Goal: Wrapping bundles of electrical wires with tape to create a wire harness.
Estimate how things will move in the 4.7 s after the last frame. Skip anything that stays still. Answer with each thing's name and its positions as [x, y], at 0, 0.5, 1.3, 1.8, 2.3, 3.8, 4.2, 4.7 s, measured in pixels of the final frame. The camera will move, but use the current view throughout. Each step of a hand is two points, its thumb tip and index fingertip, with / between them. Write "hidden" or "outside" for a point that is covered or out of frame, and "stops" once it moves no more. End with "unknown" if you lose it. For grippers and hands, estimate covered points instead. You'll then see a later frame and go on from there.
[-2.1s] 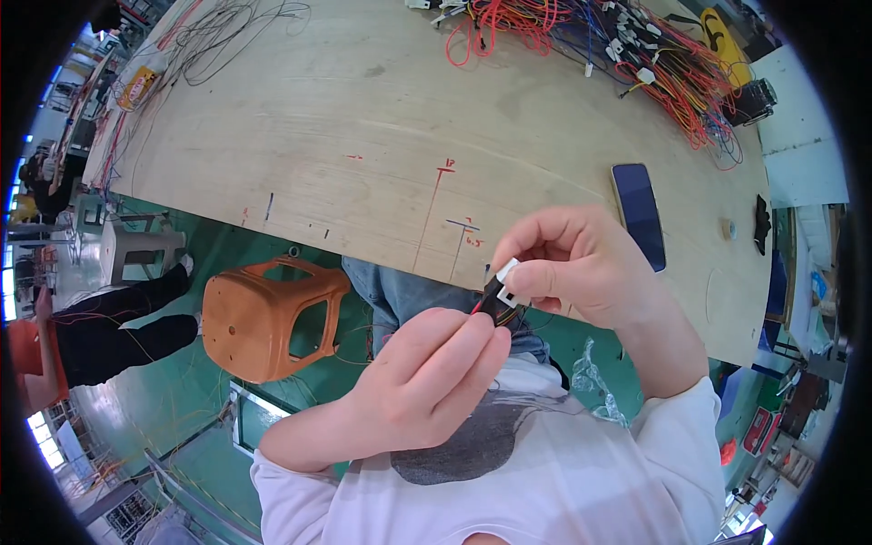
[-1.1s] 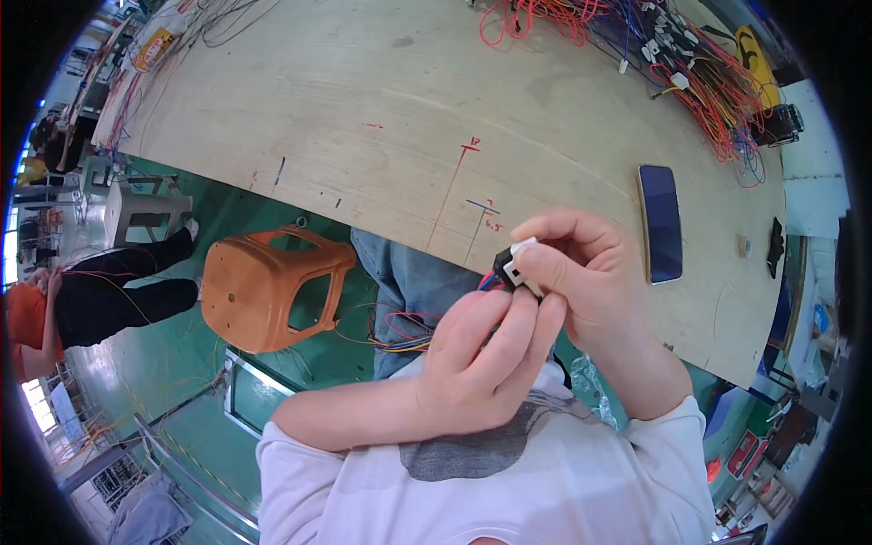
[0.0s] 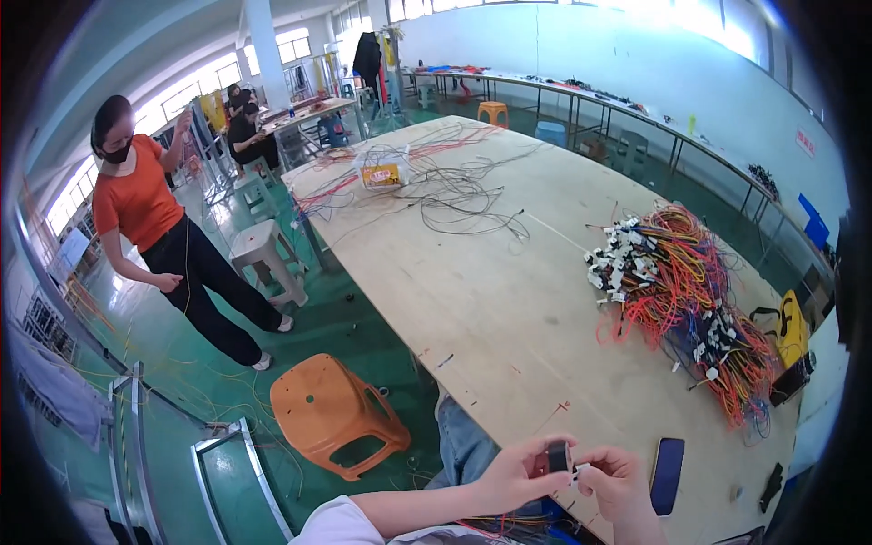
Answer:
roll of black electrical tape: [556, 458] [549, 504] [549, 494] [548, 435] [540, 427] [528, 456] [513, 446] [506, 498]
multicolored wire harness with connectors: [545, 477] [514, 526] [516, 488] [554, 455] [531, 461] [458, 522] [424, 525] [459, 533]
left hand: [563, 466]/[576, 441] [560, 475]/[571, 488] [551, 465]/[550, 468] [547, 462]/[545, 445] [543, 432]/[552, 427] [531, 482]/[544, 449] [525, 461]/[514, 420] [523, 481]/[531, 476]
right hand: [582, 473]/[577, 463] [578, 486]/[573, 473] [572, 456]/[567, 446] [567, 451]/[568, 439] [568, 462]/[567, 447] [542, 447]/[538, 442] [526, 432]/[523, 421] [566, 440]/[565, 433]

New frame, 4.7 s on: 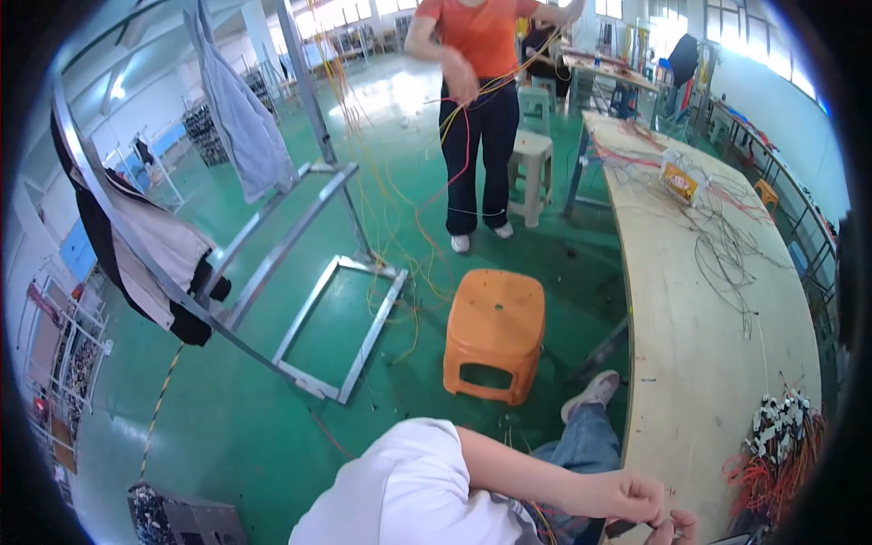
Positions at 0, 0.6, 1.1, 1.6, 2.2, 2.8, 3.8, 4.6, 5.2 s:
roll of black electrical tape: [620, 526] [653, 455] [636, 474] [611, 513] [637, 500] [635, 500] [626, 482] [602, 506] [608, 495]
multicolored wire harness with connectors: [545, 522] [643, 494] [623, 491] [638, 509] [635, 512] [622, 510] [626, 518] [633, 508] [642, 528]
left hand: [648, 523]/[649, 523] [666, 463]/[655, 478] [632, 501]/[656, 455] [632, 504]/[634, 504] [631, 521]/[644, 501] [616, 516]/[642, 485] [625, 493]/[644, 486] [596, 522]/[619, 503] [602, 504]/[626, 481]
right hand: [674, 517]/[674, 512] [668, 522]/[668, 517] [652, 523]/[659, 514] [670, 527]/[684, 508] [641, 509]/[649, 504] [646, 519]/[645, 519] [673, 530]/[662, 533] [664, 519]/[662, 519] [654, 531]/[650, 532]

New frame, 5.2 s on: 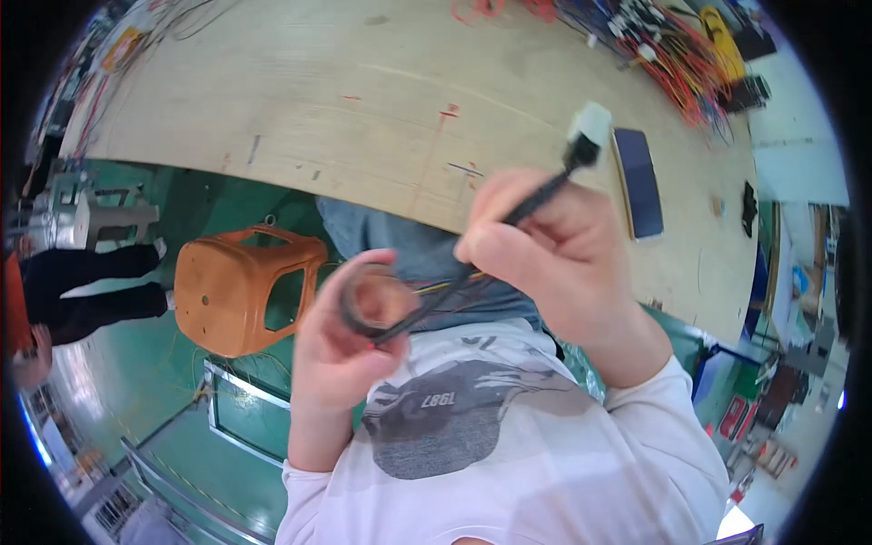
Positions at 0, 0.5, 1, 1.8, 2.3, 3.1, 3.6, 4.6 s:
roll of black electrical tape: [377, 301] [486, 344] [508, 316] [554, 307] [566, 304] hidden hidden [394, 307]
multicolored wire harness with connectors: [456, 283] [475, 300] [461, 364] [481, 288] [519, 320] [560, 325] [350, 369] [350, 350]
left hand: [384, 327]/[368, 246] [460, 331]/[450, 312] [461, 366]/[459, 362] [539, 351]/[544, 336] [528, 289]/[521, 282] [589, 338]/[595, 315] [334, 366]/[337, 349] [319, 370]/[320, 309]
right hand: [481, 249]/[481, 258] [516, 237]/[520, 239] [500, 376]/[500, 355] [510, 247]/[498, 245] [576, 299]/[576, 298] [543, 358]/[552, 316] [372, 364]/[363, 353] [378, 331]/[378, 323]

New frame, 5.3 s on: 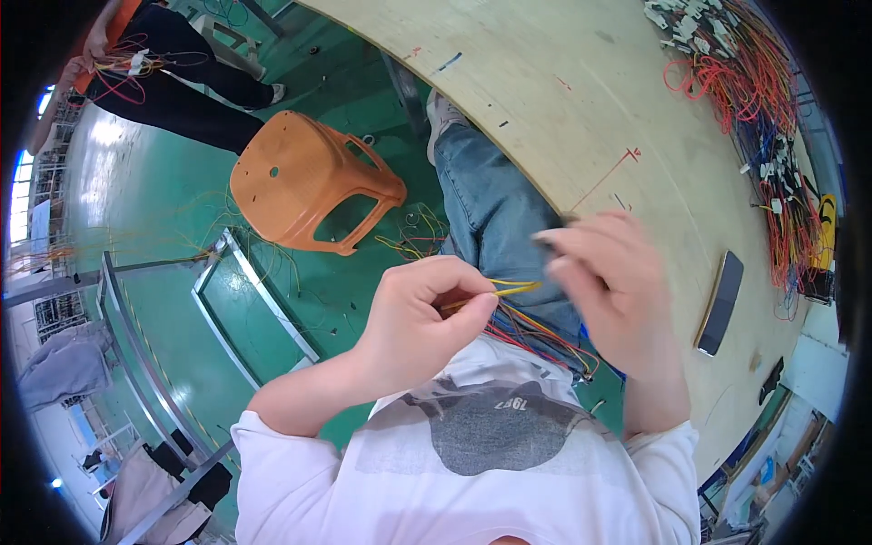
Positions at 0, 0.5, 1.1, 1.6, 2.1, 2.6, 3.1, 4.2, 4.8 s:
roll of black electrical tape: [532, 294] [517, 298] [500, 281] [464, 267] [479, 282] [494, 297] hidden hidden [688, 234]
multicolored wire harness with connectors: [501, 297] [502, 287] [500, 275] [479, 286] [449, 340] [456, 312] [467, 320] [443, 476] [556, 351]
left hand: [489, 301]/[489, 301] [501, 300]/[502, 298] [498, 297]/[496, 298] [443, 286]/[457, 261] [493, 295]/[490, 284] [472, 267]/[485, 292] [472, 304]/[456, 302] [339, 376]/[324, 368] [595, 340]/[593, 339]
right hand: [557, 279]/[551, 270] [526, 293]/[512, 277] [520, 283]/[512, 254] [496, 286]/[499, 280] [460, 224]/[456, 192] [503, 280]/[494, 252] [471, 293]/[472, 277] [691, 237]/[694, 227] [596, 353]/[572, 354]

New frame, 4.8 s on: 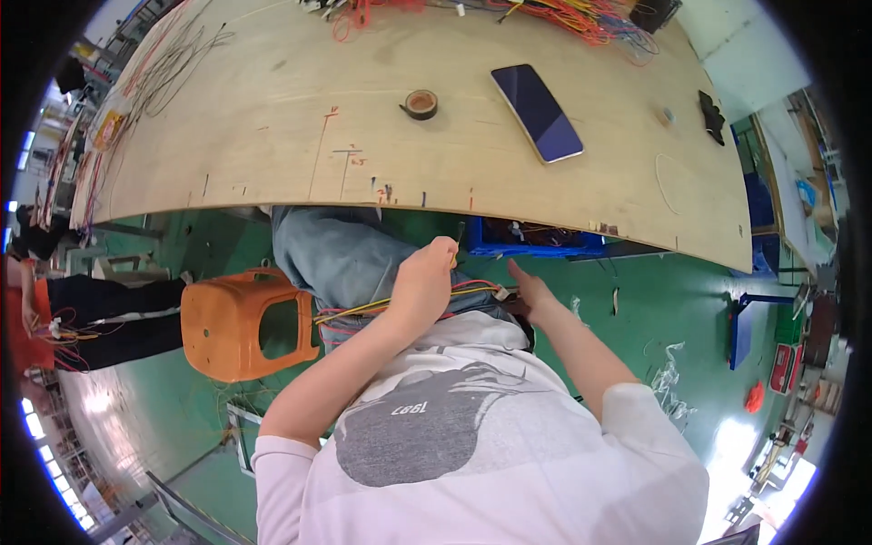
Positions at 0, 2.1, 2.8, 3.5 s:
multicolored wire harness with connectors: [456, 290] [192, 376] [156, 323] [127, 403]
left hand: [449, 253]/[451, 254] [177, 359]/[195, 347] [173, 331]/[173, 309] [67, 434]/[83, 436]
right hand: [510, 261]/[499, 280] [160, 345]/[160, 329] [95, 232]/[94, 261] [164, 375]/[184, 377]

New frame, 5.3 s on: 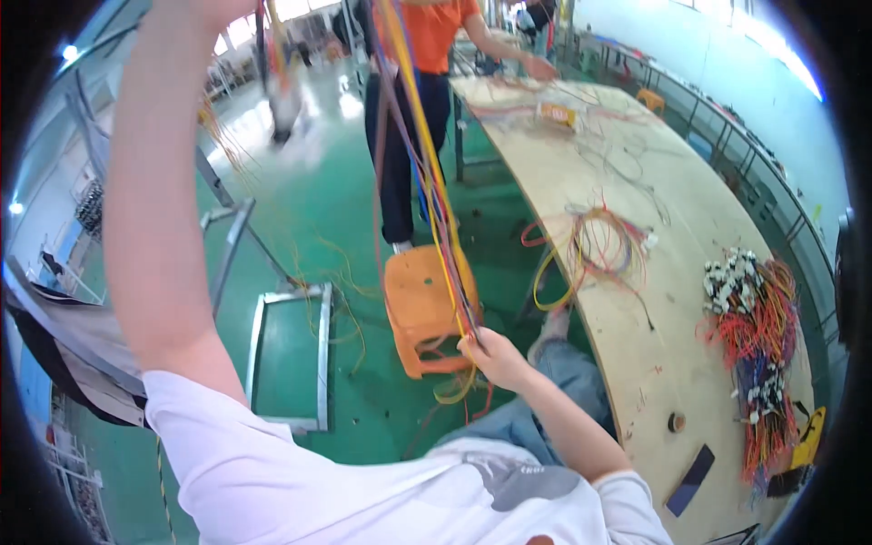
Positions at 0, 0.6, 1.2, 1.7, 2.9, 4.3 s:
multicolored wire harness with connectors: [436, 204] [484, 216] [429, 234] [471, 301] [392, 163] [316, 217]
left hand: outside [317, 77]/[316, 92] [358, 172]/[359, 192] [485, 275]/[486, 309] [307, 123]/[317, 146] [284, 202]/[285, 222]
right hand: [466, 343]/[461, 338] [533, 287]/[536, 315] [532, 319]/[542, 335] [490, 292]/[507, 311] [537, 252]/[536, 246] [557, 369]/[537, 306]

